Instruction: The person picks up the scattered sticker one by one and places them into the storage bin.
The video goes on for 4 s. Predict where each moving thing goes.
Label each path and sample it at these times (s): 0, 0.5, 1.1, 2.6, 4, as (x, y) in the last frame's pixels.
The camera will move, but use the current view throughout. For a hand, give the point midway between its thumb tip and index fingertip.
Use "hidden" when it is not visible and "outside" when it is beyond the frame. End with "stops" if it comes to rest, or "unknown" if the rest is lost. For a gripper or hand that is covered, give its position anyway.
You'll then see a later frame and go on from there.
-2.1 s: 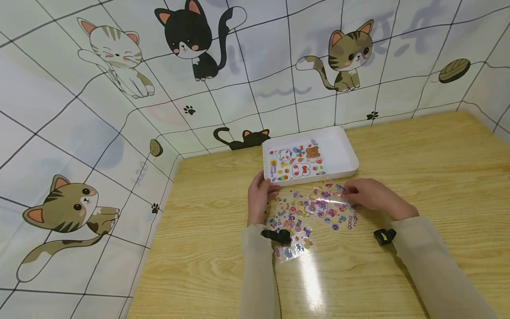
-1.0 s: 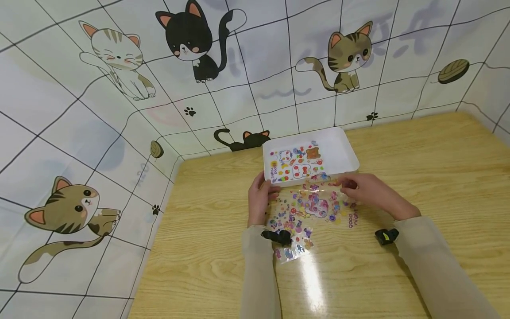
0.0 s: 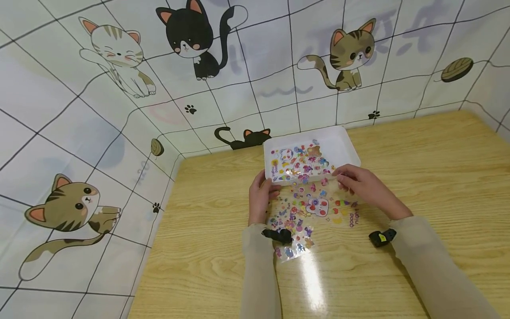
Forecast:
clear sheet of small pink and purple stickers: (309, 169) (316, 163) (317, 156) (313, 153) (320, 150)
right hand: (340, 176) (342, 168) (344, 159) (338, 158) (345, 148)

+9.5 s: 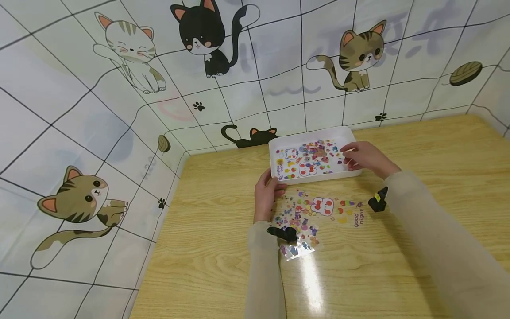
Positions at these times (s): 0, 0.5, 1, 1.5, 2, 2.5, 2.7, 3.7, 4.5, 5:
right hand: (347, 152) (350, 149) (354, 160) (358, 172) (358, 192) (359, 204) (359, 207) (360, 208) (355, 190) (356, 180)

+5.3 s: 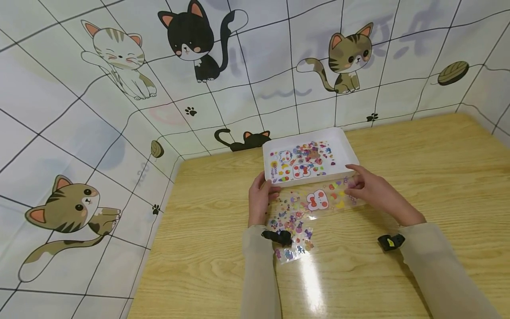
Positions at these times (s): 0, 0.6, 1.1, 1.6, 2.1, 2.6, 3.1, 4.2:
clear sticker sheet with white bunny: (322, 199) (329, 203) (329, 201) (328, 198) (331, 203) (332, 202) (328, 193) (323, 175)
right hand: (350, 178) (356, 190) (358, 192) (355, 192) (354, 190) (354, 186) (354, 178) (356, 170)

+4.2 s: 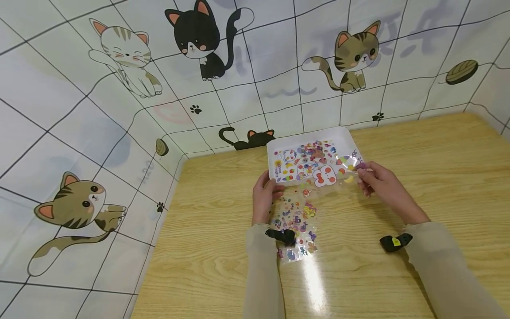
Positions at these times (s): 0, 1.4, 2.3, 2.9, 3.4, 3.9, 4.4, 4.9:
clear sticker sheet with white bunny: (328, 175) (314, 154) (305, 148) (302, 143) (302, 144) (304, 148) stops
right hand: (362, 169) (346, 156) (335, 147) (330, 144) (331, 143) (332, 144) (332, 147) (328, 150)

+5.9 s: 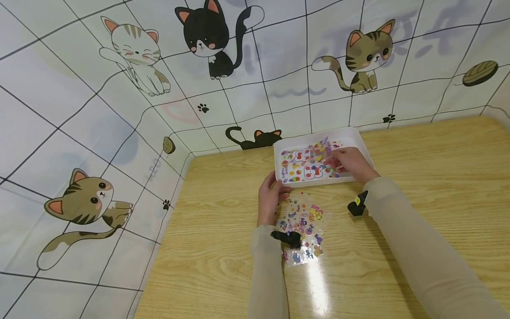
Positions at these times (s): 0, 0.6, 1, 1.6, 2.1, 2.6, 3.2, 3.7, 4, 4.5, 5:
right hand: (333, 155) (335, 153) (336, 153) (338, 151) (338, 152) (336, 156) (338, 152) (335, 148) (338, 144) (345, 149) (349, 159)

